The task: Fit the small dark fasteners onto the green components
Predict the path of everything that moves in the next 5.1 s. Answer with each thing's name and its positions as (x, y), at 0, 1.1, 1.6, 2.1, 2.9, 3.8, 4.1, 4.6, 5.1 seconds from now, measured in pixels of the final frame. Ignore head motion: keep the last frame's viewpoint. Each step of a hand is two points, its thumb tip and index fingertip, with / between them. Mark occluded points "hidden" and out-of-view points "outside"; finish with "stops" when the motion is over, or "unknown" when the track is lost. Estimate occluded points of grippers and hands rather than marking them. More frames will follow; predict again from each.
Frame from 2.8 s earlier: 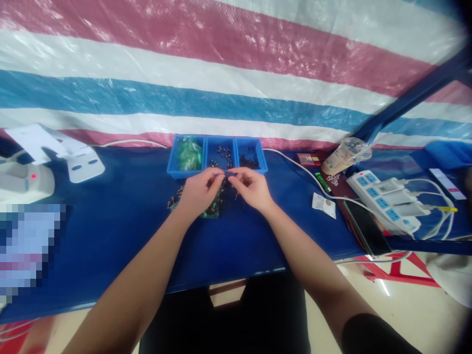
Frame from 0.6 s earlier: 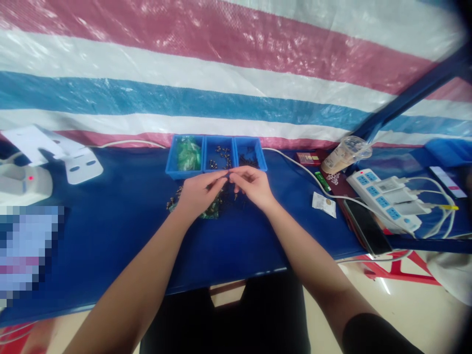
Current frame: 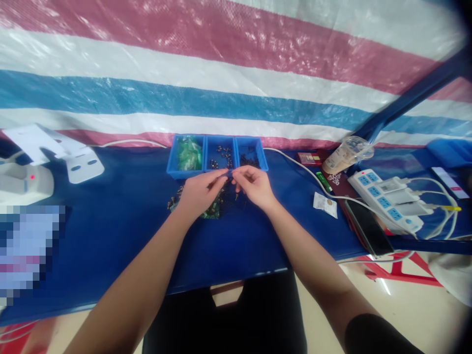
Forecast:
small dark component: (228, 173) (226, 174) (226, 175) (230, 178) (231, 182) (229, 179) stops
left hand: (224, 179)/(226, 171) (222, 179)/(225, 174) (223, 179)/(226, 175) (227, 184)/(229, 179) (228, 186)/(231, 186) (227, 183)/(227, 185) (227, 181)/(227, 176) stops
right hand: (233, 174)/(232, 176) (243, 195)/(236, 194) (242, 200)/(234, 195) (240, 195)/(238, 190) (234, 188)/(235, 183) (231, 183)/(230, 178) stops

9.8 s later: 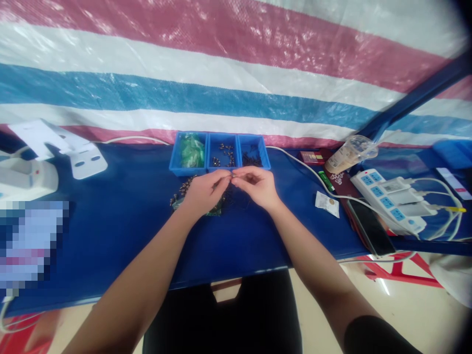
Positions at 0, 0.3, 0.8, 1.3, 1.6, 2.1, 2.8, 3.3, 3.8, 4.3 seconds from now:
small dark component: (231, 175) (232, 177) (216, 166) (216, 165) (215, 165) (230, 176) (225, 178) (226, 167) (224, 169) (221, 171)
left hand: (227, 180)/(231, 178) (228, 181)/(232, 180) (214, 169)/(214, 171) (214, 169)/(214, 171) (214, 169)/(213, 170) (225, 179)/(228, 175) (221, 181)/(223, 179) (222, 169)/(224, 169) (221, 173)/(222, 170) (217, 174)/(219, 173)
right hand: (232, 183)/(233, 174) (231, 185)/(233, 177) (245, 187)/(243, 188) (251, 193)/(248, 192) (241, 186)/(242, 184) (234, 178)/(234, 176) (228, 181)/(231, 178) (229, 168)/(230, 166) (228, 171)/(229, 167) (223, 172)/(225, 169)

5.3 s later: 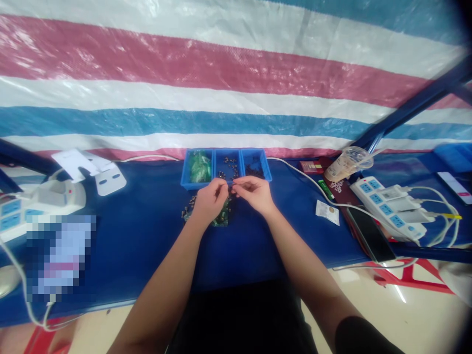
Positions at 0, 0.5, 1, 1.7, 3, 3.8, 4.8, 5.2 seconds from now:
left hand: (226, 188)/(226, 190) (224, 186)/(225, 186) (225, 187)/(226, 186) (224, 187)/(225, 188) (228, 188)/(228, 187) (225, 185)/(226, 185) (225, 186)/(227, 185) (234, 193)/(235, 187)
right hand: (233, 189)/(234, 185) (232, 188)/(234, 184) (232, 188)/(234, 184) (232, 189)/(234, 184) (233, 187)/(236, 183) (260, 168)/(259, 168) (255, 207)/(254, 205) (239, 192)/(243, 188)

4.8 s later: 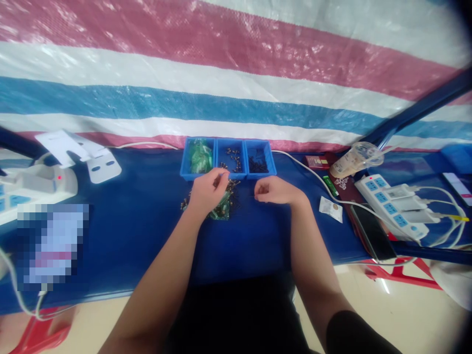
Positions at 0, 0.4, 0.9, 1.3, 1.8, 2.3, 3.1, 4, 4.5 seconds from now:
small dark component: (229, 173) (239, 179) (235, 178) stops
left hand: (227, 177)/(229, 176) (236, 185)/(237, 178) (232, 181)/(232, 180) stops
right hand: (258, 200)/(257, 198) (242, 184)/(247, 180) (240, 184)/(242, 177) stops

